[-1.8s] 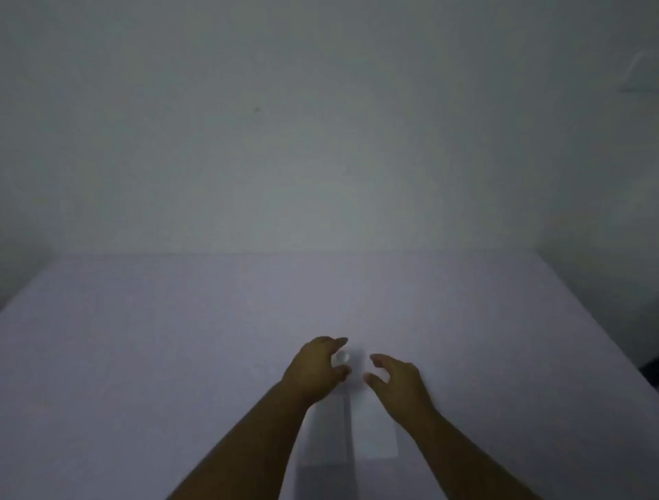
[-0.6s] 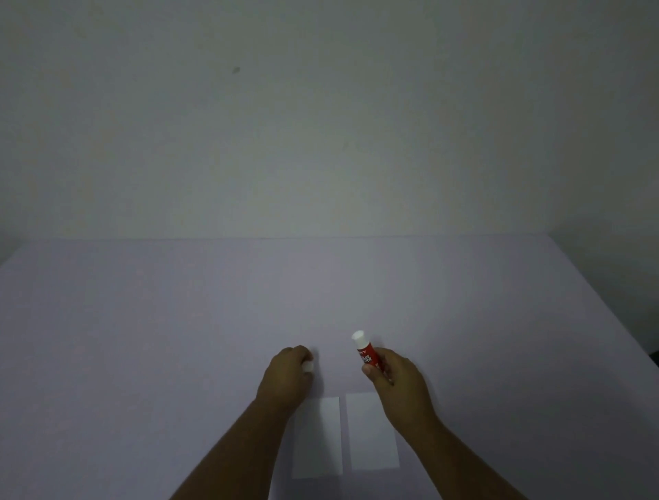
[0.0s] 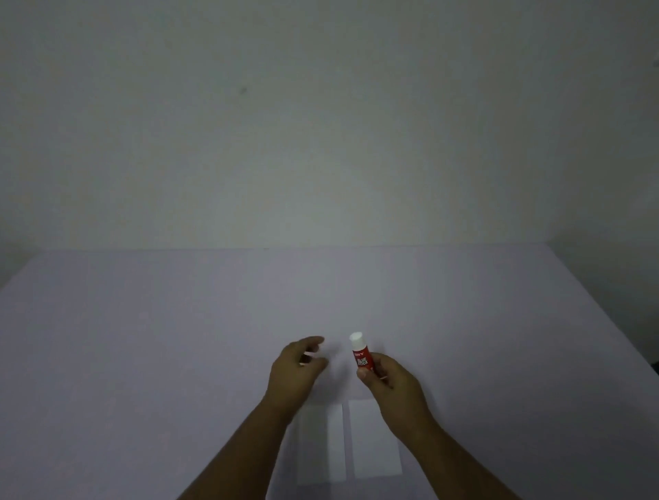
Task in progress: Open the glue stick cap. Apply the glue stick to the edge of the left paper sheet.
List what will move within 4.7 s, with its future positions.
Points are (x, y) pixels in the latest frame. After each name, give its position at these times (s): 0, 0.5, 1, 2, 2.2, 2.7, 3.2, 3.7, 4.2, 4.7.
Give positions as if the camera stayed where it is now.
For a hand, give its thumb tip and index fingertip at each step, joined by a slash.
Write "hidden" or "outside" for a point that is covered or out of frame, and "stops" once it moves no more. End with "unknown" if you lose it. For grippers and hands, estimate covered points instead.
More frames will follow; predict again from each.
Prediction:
red and white glue stick: (362, 355) (343, 369) (349, 378) (353, 361) (353, 364) (351, 365) (347, 358) (349, 363) (354, 367) (351, 370)
left hand: (324, 358)/(323, 338) (336, 341)/(341, 338) (344, 353)/(345, 347) (333, 338)/(341, 329) (336, 339)/(344, 329) (332, 338)/(342, 329) (330, 336)/(340, 326) (330, 335)/(340, 328) (336, 338)/(347, 330) (336, 342)/(347, 334)
right hand: (358, 367)/(358, 353) (348, 396)/(342, 390) (349, 409)/(355, 398) (371, 379)/(356, 371) (378, 363)/(351, 399) (376, 365)/(349, 401) (372, 366)/(353, 378) (363, 378)/(348, 385) (375, 369)/(352, 404) (376, 370)/(351, 420)

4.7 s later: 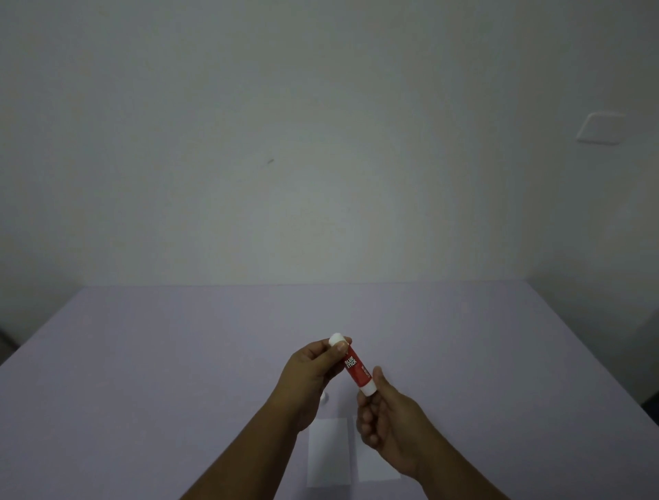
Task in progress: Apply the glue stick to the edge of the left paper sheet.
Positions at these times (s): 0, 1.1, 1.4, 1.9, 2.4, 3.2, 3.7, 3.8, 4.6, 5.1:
red and white glue stick: (354, 365) (353, 370) (355, 376) (368, 394) (328, 437) (330, 453) (339, 443) (340, 456) (347, 451) (368, 383)
left hand: (342, 342)/(350, 338) (343, 349)/(352, 347) (345, 356)/(354, 353) (322, 468)/(318, 422) (321, 484)/(316, 420) stops
right hand: (373, 366)/(355, 403) (367, 378)/(350, 394) (367, 379)/(350, 382) (373, 396)/(370, 392) (323, 446)/(325, 439) (323, 458)/(327, 454) (332, 445)/(337, 443) (332, 462)/(337, 459) (341, 457)/(345, 456) (373, 386)/(363, 382)

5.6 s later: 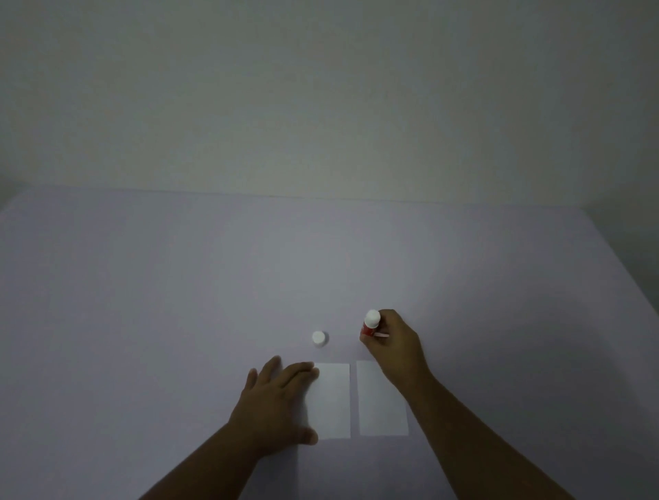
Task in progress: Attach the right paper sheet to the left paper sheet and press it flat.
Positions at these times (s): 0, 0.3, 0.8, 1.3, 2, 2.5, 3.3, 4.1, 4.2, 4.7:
white paper sheet: (327, 400) (327, 400) (327, 400) (327, 400) (328, 394) (336, 389) (372, 400) (382, 396) stops
left hand: (314, 437)/(313, 365) (315, 437)/(313, 366) (315, 434)/(314, 365) (316, 425)/(314, 364) (297, 392)/(301, 387) (309, 394)/(313, 397) (361, 394)/(373, 401) (359, 393)/(358, 407) stops
right hand: (363, 334)/(370, 326) (362, 336)/(370, 324) (360, 416)/(355, 410) (348, 429)/(353, 424) (348, 415)/(348, 426) (365, 416)/(366, 405) (396, 408)/(391, 412) (404, 394)/(410, 414) (403, 395)/(408, 413) (404, 395)/(411, 418)

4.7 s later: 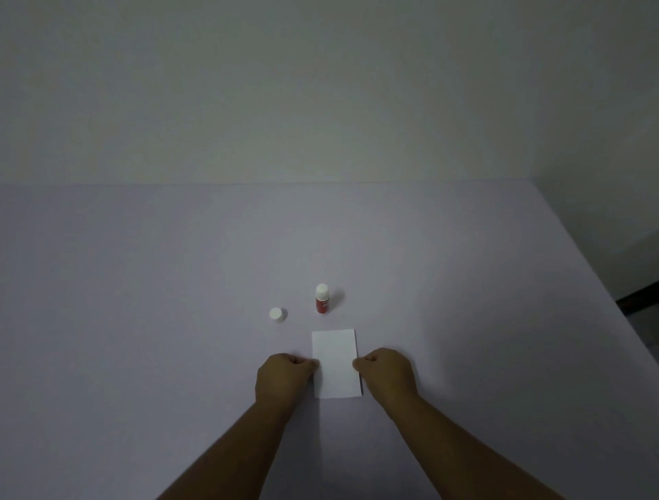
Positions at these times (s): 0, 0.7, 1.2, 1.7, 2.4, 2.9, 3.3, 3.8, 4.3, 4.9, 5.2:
left hand: (314, 359)/(309, 375) (317, 359)/(310, 377) (313, 358)/(305, 357) (330, 383)/(318, 335) stops
right hand: (356, 361)/(361, 380) (359, 363)/(367, 376) (358, 365)/(365, 374) (359, 361)/(361, 362) (339, 360)/(330, 336) (351, 349)/(342, 323) (354, 349)/(344, 322) (345, 385)/(332, 362) (356, 408)/(343, 389) (359, 353)/(348, 332) (362, 402)/(350, 380)

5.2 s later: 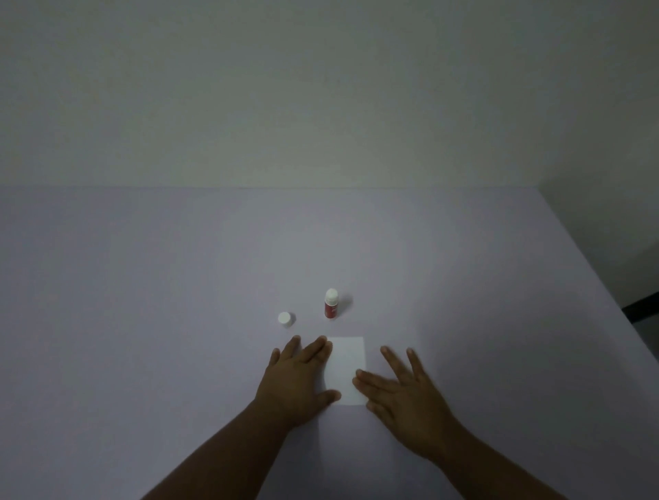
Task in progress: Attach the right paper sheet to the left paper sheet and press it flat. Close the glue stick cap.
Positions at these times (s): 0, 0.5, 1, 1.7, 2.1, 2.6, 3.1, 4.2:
red and white glue stick: (332, 304) (332, 304) (332, 304) (326, 287) (319, 287) (313, 286) (315, 290) (318, 291)
left hand: (338, 391)/(327, 339) (330, 387)/(328, 344) (344, 310)/(320, 285) (326, 274)/(331, 289) (317, 270)/(319, 290) (310, 269)/(312, 289) (312, 271)/(314, 284) (320, 270)/(312, 295)
right hand: (370, 409)/(358, 386) (364, 393)/(351, 370) (360, 352)/(351, 339) (346, 296)/(341, 301) (339, 292)/(332, 302) (326, 309)/(334, 305) (335, 299)/(324, 309) (315, 312)/(328, 305)

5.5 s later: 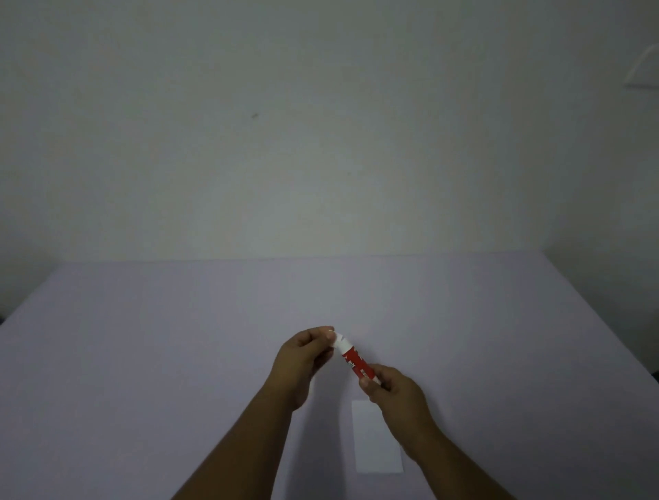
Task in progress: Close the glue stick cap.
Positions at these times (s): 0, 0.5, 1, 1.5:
red and white glue stick: (358, 363) (355, 376) (366, 363) (362, 366)
white glue stick cap: (335, 337) (342, 351) (365, 350) (362, 357)
left hand: (330, 335)/(334, 329) (343, 346)/(345, 338) (323, 345)/(325, 344) (332, 346)/(333, 343)
right hand: (360, 376)/(358, 366) (355, 386)/(353, 379) (359, 375)/(364, 367) (357, 375)/(359, 365)

